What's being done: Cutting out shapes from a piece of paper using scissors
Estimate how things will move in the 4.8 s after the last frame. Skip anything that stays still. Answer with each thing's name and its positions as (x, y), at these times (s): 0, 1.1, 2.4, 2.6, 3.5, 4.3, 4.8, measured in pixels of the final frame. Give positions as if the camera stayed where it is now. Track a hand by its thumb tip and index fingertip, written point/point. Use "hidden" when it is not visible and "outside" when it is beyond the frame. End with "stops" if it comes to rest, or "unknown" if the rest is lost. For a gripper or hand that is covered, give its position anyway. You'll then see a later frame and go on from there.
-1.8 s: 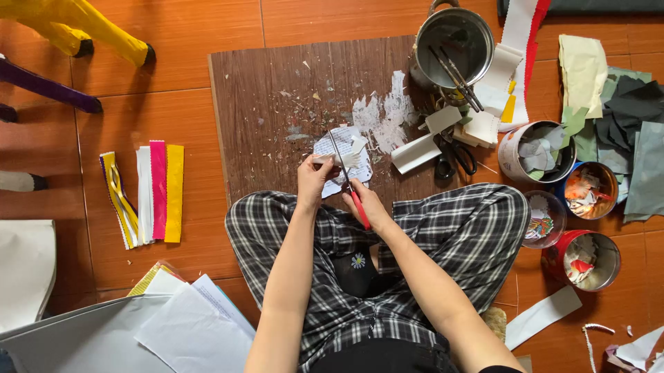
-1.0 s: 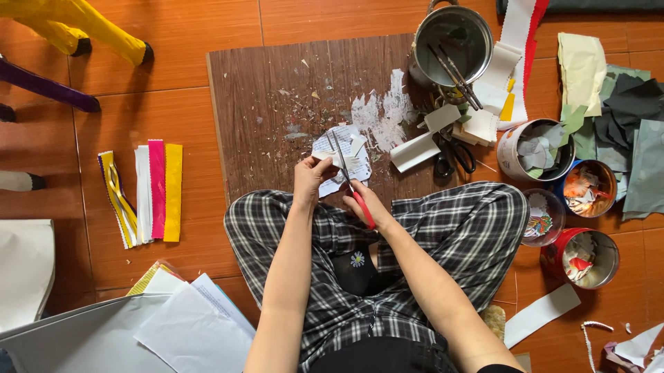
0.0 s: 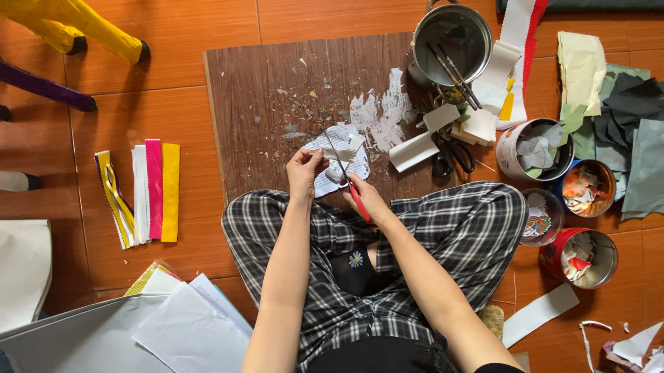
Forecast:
red-handled scissors: (348, 180) (343, 180) (352, 181) (364, 183) (382, 186) stops
white paper cutout: (334, 154) (343, 158) (337, 152) (331, 146) (324, 147) (319, 147) (342, 146)
left hand: (322, 150)/(318, 152) (331, 156)/(327, 156) (323, 150)/(322, 148) (315, 147)/(314, 146) (303, 148)/(302, 150) (299, 150)/(296, 153) (314, 145)/(312, 144)
right hand: (343, 196)/(343, 184) (344, 196)/(341, 185) (350, 196)/(349, 179) (369, 199)/(364, 184) (352, 169)/(355, 171) (336, 170)/(337, 170) (361, 159)/(363, 143)

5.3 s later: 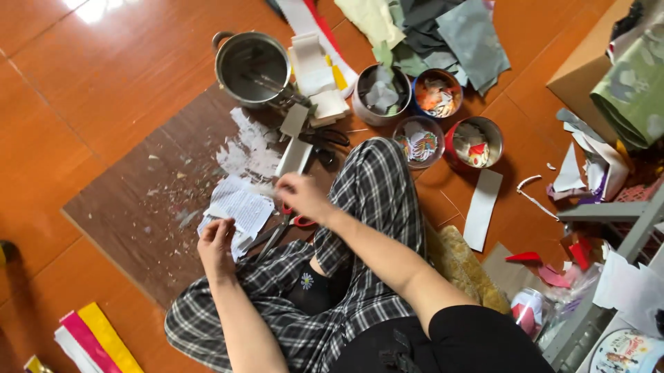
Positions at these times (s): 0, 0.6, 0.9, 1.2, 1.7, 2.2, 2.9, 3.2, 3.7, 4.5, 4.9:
white paper cutout: (267, 190) (445, 147) (437, 142) (427, 145) (400, 154) stops
folded white paper strip: (295, 160) (295, 160) (295, 160) (295, 160) (295, 155) (214, 240) (225, 283) (226, 272) (230, 247) (230, 236) (239, 226)
left hand: (223, 221)/(220, 221) (209, 216)/(209, 214) (209, 215)/(208, 213) (216, 203)/(214, 203) (232, 210)/(233, 208) (207, 224)/(220, 218) (212, 265)/(231, 265) (221, 264)/(237, 264) (231, 278)/(248, 283) (228, 252)/(235, 262) (252, 239)/(249, 235)
right hand: (278, 196)/(274, 190) (446, 155)/(449, 152) (441, 149)/(447, 143) (393, 127)/(395, 114) (301, 164)/(292, 159) (241, 230)/(228, 235) (212, 246)/(221, 246) (213, 236)/(216, 239) (217, 203)/(218, 204) (216, 192)/(222, 197) (228, 205)/(226, 205)

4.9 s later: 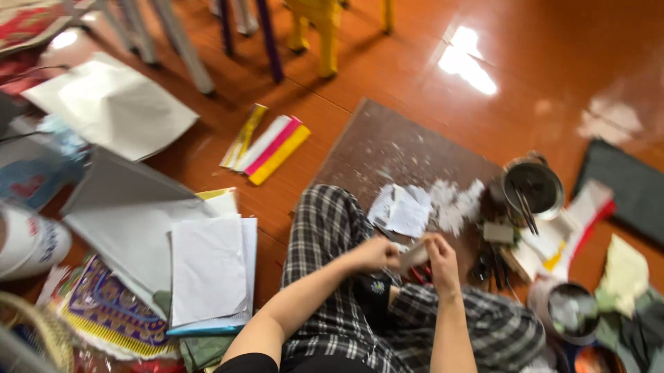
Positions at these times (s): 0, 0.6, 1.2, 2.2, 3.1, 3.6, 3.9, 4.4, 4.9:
red-handled scissors: (415, 269) (427, 276) (472, 283) (432, 255) (437, 256) (439, 255) (440, 253) (439, 249) (437, 248)
folded white paper strip: (414, 255) (380, 217) (382, 215) (399, 231) (398, 244) (400, 250) (399, 249) (403, 241) (410, 236)
left hand: (400, 267)/(399, 263) (384, 231)/(384, 229) (389, 225)/(386, 224) (404, 248)/(400, 252) (404, 257)/(399, 259) (409, 260)/(404, 262) (409, 257)/(403, 261) (412, 254)/(406, 257) (415, 254)/(409, 252)
right hand: (424, 240)/(421, 239) (426, 302)/(427, 285) (432, 301)/(447, 287) (395, 278)/(395, 275) (396, 282)/(396, 272) (400, 282)/(399, 272) (401, 279)/(403, 267) (399, 280)/(398, 272) (398, 281)/(397, 270)

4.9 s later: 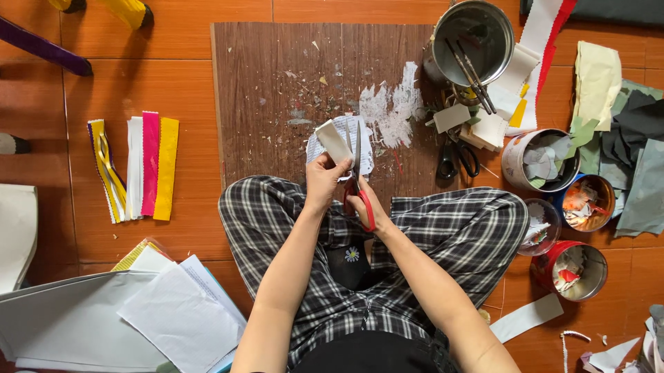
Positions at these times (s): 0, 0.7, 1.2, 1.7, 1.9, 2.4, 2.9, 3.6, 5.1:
folded white paper strip: (334, 143) (339, 143) (340, 147) (352, 143) (351, 145) (349, 146) (344, 146) (344, 154) (342, 163)
left hand: (351, 159)/(345, 158) (346, 165)/(335, 152) (341, 162)/(333, 148) (331, 161)/(322, 134) (333, 159)/(322, 135) (333, 158)/(322, 136) (333, 155)/(327, 140) (345, 160)/(341, 164) (338, 148)/(335, 153)

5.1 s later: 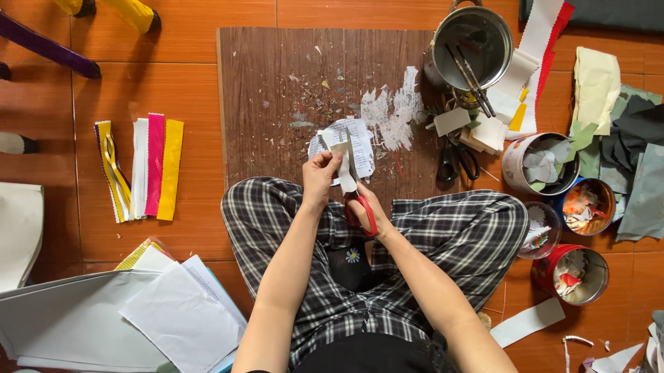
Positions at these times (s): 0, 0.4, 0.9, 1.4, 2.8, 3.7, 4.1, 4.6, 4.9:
red-handled scissors: (355, 184) (353, 185) (353, 184) (352, 182) (355, 182) (347, 138) (344, 155) (331, 171) (329, 166)
folded white paper strip: (343, 167) (343, 173) (338, 179) (342, 183) (331, 168) (307, 174) (304, 170) (302, 180) (301, 178)
printed paper sheet: (343, 150) (343, 150) (343, 150) (343, 150) (343, 150) (331, 161) (330, 161) (327, 169) (330, 168)
left hand: (340, 152)/(337, 157) (344, 154)/(345, 160) (342, 162)/(345, 163) (346, 164)/(343, 160) (336, 161)/(336, 159) (305, 154)/(305, 153) (298, 148)/(298, 148) (290, 160)/(294, 154) (288, 159)/(292, 164)
right hand: (348, 205)/(342, 198) (347, 203)/(342, 196) (346, 201)/(344, 198) (349, 199)/(346, 189) (356, 198)/(353, 186) (347, 148)/(353, 143) (342, 159)/(340, 145) (331, 176)/(328, 163) (339, 174)/(333, 161)

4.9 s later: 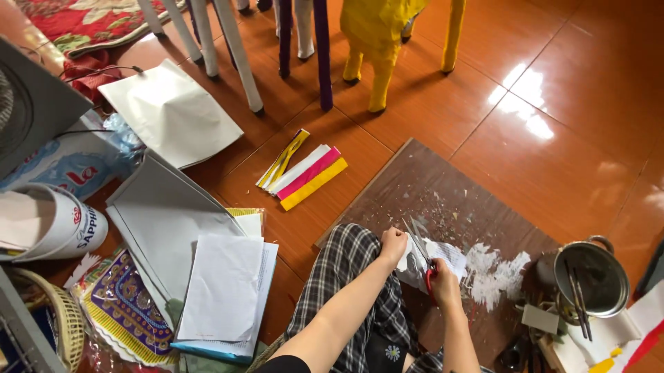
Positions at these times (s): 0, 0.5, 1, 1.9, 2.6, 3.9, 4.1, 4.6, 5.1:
red-handled scissors: (427, 262) (460, 269) (438, 292) (431, 282) stops
folded white paper strip: (403, 254) (435, 275) (423, 252) (420, 268) (420, 267) (419, 274) stops
left hand: (405, 234)/(404, 239) (440, 270)/(442, 266) (431, 253)/(427, 251) (431, 263)/(427, 261) stops
right hand: (431, 273)/(432, 261) (441, 269)/(455, 266) (431, 288)/(429, 287) (419, 275)/(418, 282) (426, 281)/(420, 284) (420, 279)/(417, 286) (421, 277)/(419, 285) (420, 282)/(416, 285) (423, 276)/(420, 283)

